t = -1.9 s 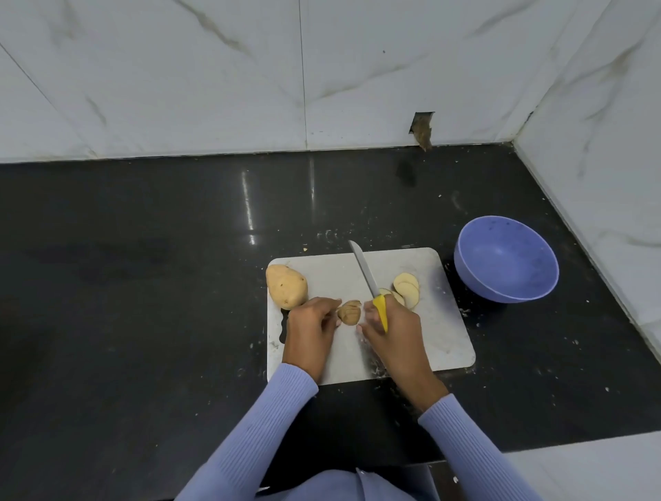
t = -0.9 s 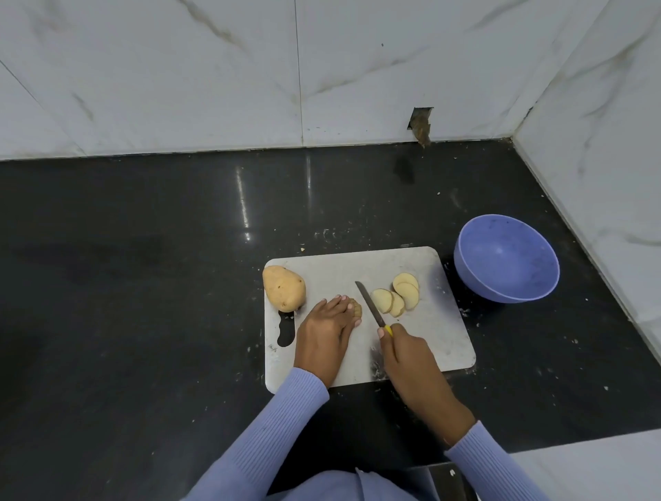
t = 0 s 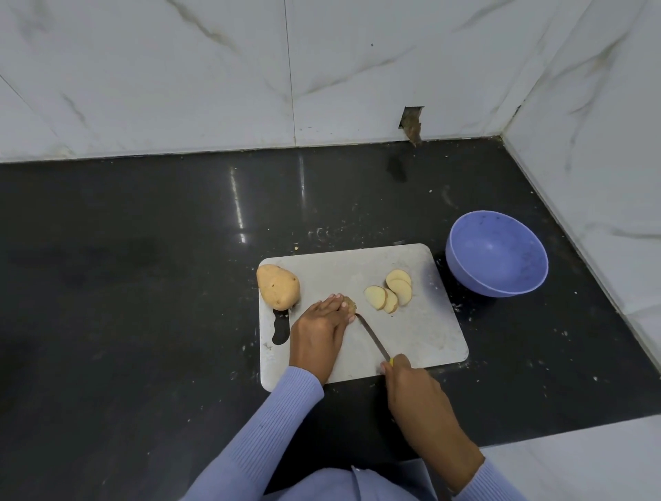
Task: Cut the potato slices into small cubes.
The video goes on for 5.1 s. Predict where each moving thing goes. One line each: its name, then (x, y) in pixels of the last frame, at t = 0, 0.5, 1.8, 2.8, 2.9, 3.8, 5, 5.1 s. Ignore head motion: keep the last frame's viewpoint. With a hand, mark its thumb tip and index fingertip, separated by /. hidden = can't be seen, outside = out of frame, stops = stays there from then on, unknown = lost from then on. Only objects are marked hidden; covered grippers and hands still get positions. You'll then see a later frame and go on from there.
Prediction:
yellow-handled knife: (384, 352) (367, 329) (385, 346) (356, 327) (357, 325) (358, 323) (375, 340) (368, 335)
left hand: (346, 322)/(352, 312) (345, 324)/(347, 311) (340, 321)/(345, 314) (338, 326)/(342, 317) (339, 325)/(342, 317) (338, 324)/(342, 317) (334, 323)/(339, 321) (334, 323)/(337, 321)
right hand: (380, 359)/(388, 371) (364, 332)/(370, 349) (381, 349)/(390, 361) (352, 330)/(357, 342) (354, 328)/(359, 340) (355, 326)/(361, 334) (373, 342)/(381, 366) (365, 337)/(372, 357)

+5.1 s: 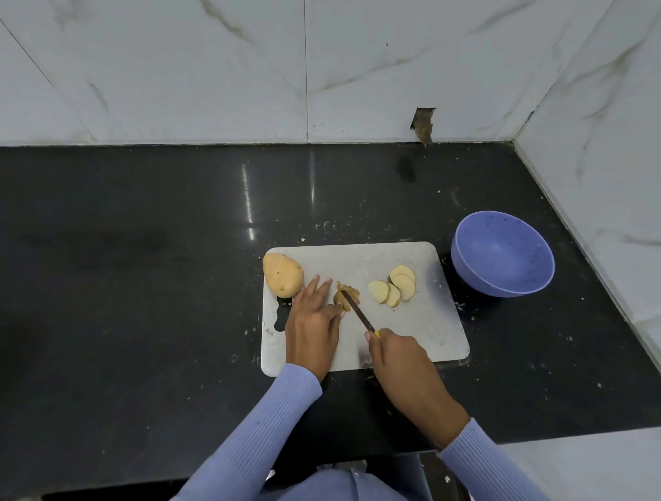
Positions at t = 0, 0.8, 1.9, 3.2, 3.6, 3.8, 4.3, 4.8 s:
yellow-handled knife: (369, 325) (358, 322) (367, 322) (352, 261) (375, 264) (354, 273) (354, 263) (363, 245)
left hand: (336, 314)/(339, 312) (335, 313)/(338, 310) (334, 312)/(332, 310) (322, 296)/(335, 278) (330, 298)/(341, 293) (325, 295)/(334, 290) (317, 291)/(328, 263) (324, 302)/(334, 286)
right hand: (366, 327)/(372, 348) (352, 324)/(360, 333) (364, 326)/(372, 352) (353, 285)/(354, 284) (363, 294)/(367, 287) (342, 310)/(359, 293) (341, 300)/(349, 283) (360, 271)/(356, 271)

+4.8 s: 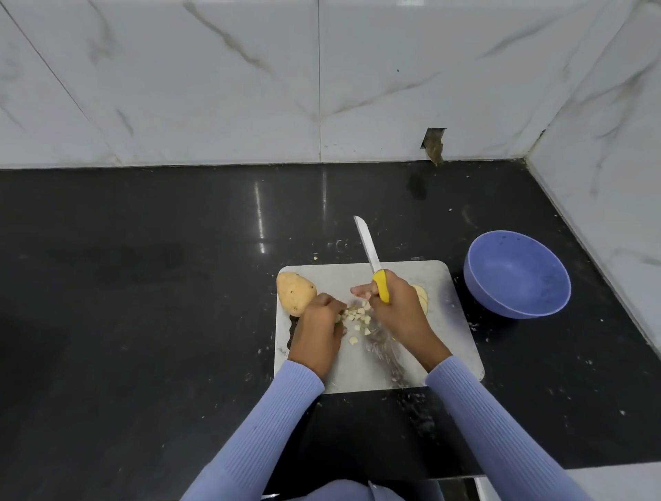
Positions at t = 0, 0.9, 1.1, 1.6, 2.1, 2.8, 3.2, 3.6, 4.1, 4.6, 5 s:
yellow-handled knife: (375, 264) (373, 278) (385, 268) (442, 273) (462, 299) (418, 301) (403, 280) (427, 283) (408, 329) (415, 351) (410, 347)
pale potato slice: (391, 310) (391, 310) (391, 310) (391, 310) (390, 318) (383, 330) stops
left hand: (337, 321)/(346, 305) (337, 305)/(354, 280) (338, 303)/(356, 274) (369, 303)/(372, 285) (402, 321)/(399, 300) (386, 341)/(383, 338) (363, 305)/(364, 298) (382, 326)/(381, 321) (382, 345)/(379, 332) stops
right hand: (373, 291)/(368, 290) (373, 298)/(371, 293) (381, 289)/(381, 284) (417, 300)/(417, 297) (435, 320)/(444, 328) (416, 312)/(405, 327) (399, 276)/(390, 292) (414, 290)/(403, 300) (409, 336)/(410, 352) (412, 358)/(416, 368) (409, 354)/(414, 367)

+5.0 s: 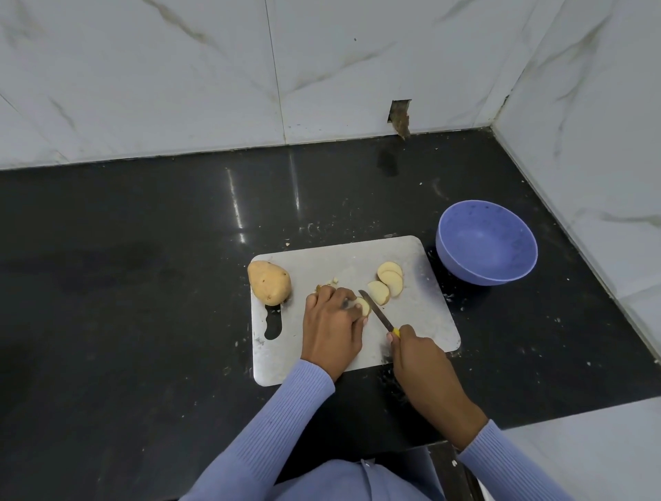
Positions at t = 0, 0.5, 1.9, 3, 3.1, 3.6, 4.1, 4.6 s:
yellow-handled knife: (387, 324) (401, 347) (397, 349) (389, 341) (398, 351) (387, 331) (378, 330) (398, 348)
right hand: (386, 331)/(392, 342) (399, 352)/(408, 366) (396, 355)/(405, 367) (387, 350)/(396, 359) (399, 358)/(409, 369) (384, 335)/(393, 353) (376, 337)/(386, 348) (398, 353)/(408, 368)

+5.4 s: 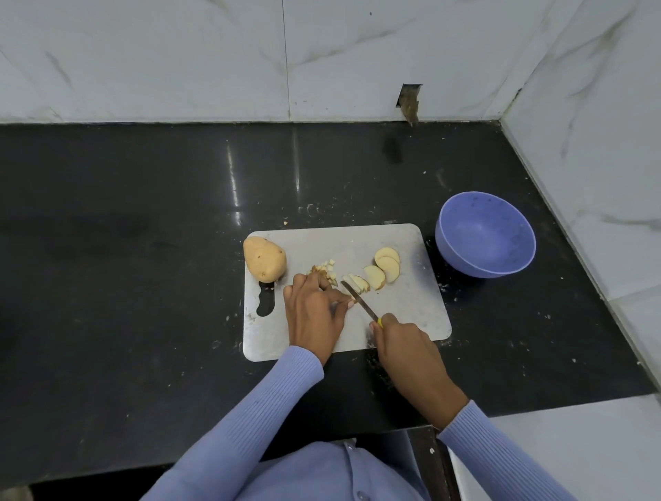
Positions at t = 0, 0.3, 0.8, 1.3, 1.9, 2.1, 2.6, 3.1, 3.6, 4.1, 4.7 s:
yellow-handled knife: (372, 314) (375, 316) (397, 339) (418, 327) (381, 305) (375, 303) (378, 317) (384, 316) (370, 307) (386, 333) (369, 314)
left hand: (346, 303)/(345, 299) (346, 303)/(348, 301) (347, 300)/(345, 296) (346, 286)/(359, 279) (350, 306)/(347, 301) (353, 295)/(351, 302) (352, 292)/(351, 300) (352, 297)/(351, 297) (349, 294)/(351, 303) (349, 297)/(348, 296) (344, 297)/(344, 299)
right hand: (370, 318)/(381, 332) (373, 323)/(383, 327) (396, 344)/(410, 358) (414, 331)/(426, 360) (380, 308)/(386, 331) (373, 307)/(379, 325) (376, 322)/(382, 332) (381, 321)/(386, 338) (368, 309)/(373, 321) (385, 337)/(390, 354) (366, 315)/(372, 327)

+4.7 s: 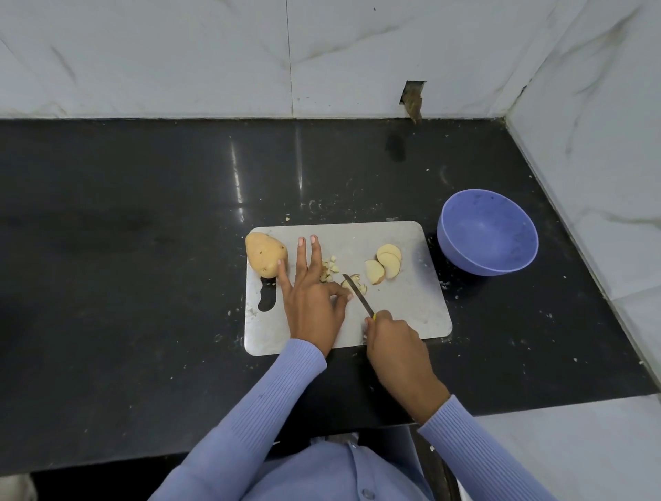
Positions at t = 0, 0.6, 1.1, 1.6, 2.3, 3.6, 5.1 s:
yellow-handled knife: (370, 310) (377, 313) (372, 324) (370, 316) (389, 318) (363, 221) (415, 272)
brown-skinned potato end slice: (327, 269) (327, 269) (327, 269) (327, 269) (327, 269) (324, 269) (312, 262)
pale potato slice: (354, 284) (352, 286) (353, 284) (352, 286) (353, 285) (338, 269) (327, 256)
pale potato slice: (374, 271) (374, 271) (374, 271) (374, 271) (374, 271) hidden (363, 286)
left hand: (345, 293)/(345, 295) (342, 292)/(343, 292) (341, 288)/(339, 296) (336, 293)/(334, 297) (335, 293)/(338, 292) (317, 291)/(322, 266) (366, 301)/(366, 296)
right hand: (366, 312)/(372, 323) (373, 315)/(381, 334) (371, 327)/(378, 341) (367, 318)/(375, 336) (380, 324)/(394, 348) (356, 253)/(361, 249) (394, 286)/(413, 304)

